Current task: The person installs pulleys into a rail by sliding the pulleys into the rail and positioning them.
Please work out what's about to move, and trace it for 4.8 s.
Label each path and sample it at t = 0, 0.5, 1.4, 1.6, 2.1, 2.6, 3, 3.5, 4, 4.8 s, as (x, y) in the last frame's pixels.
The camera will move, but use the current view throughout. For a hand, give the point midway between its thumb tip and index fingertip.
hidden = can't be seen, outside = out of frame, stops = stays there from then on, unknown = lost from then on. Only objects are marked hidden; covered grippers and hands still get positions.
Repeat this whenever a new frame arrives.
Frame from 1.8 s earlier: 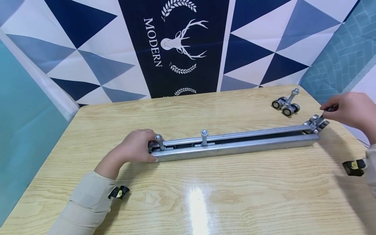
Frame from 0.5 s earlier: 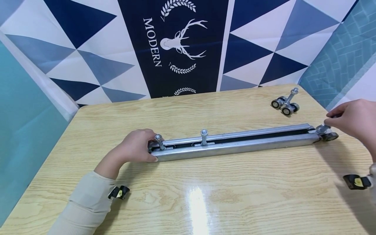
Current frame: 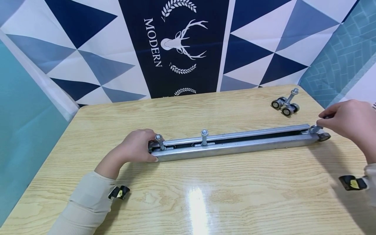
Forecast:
metal four-wheel pulley with bolt: (316, 133) (307, 133) (294, 133) (293, 133) (289, 133) (283, 134) (279, 134) (274, 135) (270, 135) (262, 136)
right hand: (328, 122) (319, 123) (304, 123) (303, 123) (298, 124) (292, 125) (287, 126) (282, 127) (277, 128) (269, 129)

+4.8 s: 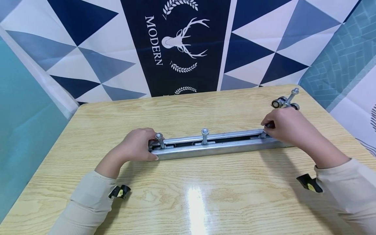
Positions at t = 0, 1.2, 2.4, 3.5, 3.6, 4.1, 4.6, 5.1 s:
metal four-wheel pulley with bolt: (263, 135) (253, 136) (248, 137) stops
right hand: (270, 128) (259, 130) (254, 130) (254, 123) (255, 120) (264, 117) (274, 113) (284, 109)

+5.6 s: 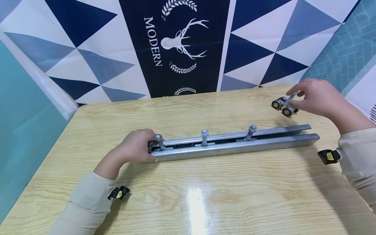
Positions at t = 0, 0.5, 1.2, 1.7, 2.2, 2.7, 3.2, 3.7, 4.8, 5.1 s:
metal four-wheel pulley with bolt: (286, 105) (287, 105) (285, 105) (284, 105) (287, 108) (293, 111) (305, 115) (319, 122) (327, 135) (323, 134)
right hand: (293, 100) (299, 93) (296, 91) (297, 94) (302, 97) (303, 99) (314, 102) (327, 109) (337, 124) (333, 124)

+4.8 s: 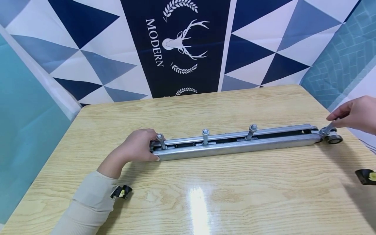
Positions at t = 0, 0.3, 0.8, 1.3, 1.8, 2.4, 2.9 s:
metal four-wheel pulley with bolt: (326, 134) (322, 133) (314, 133) (307, 132) (301, 132) (295, 132) hidden
right hand: (338, 123) (333, 123) (324, 124) (319, 125) (311, 124) (304, 125) unknown

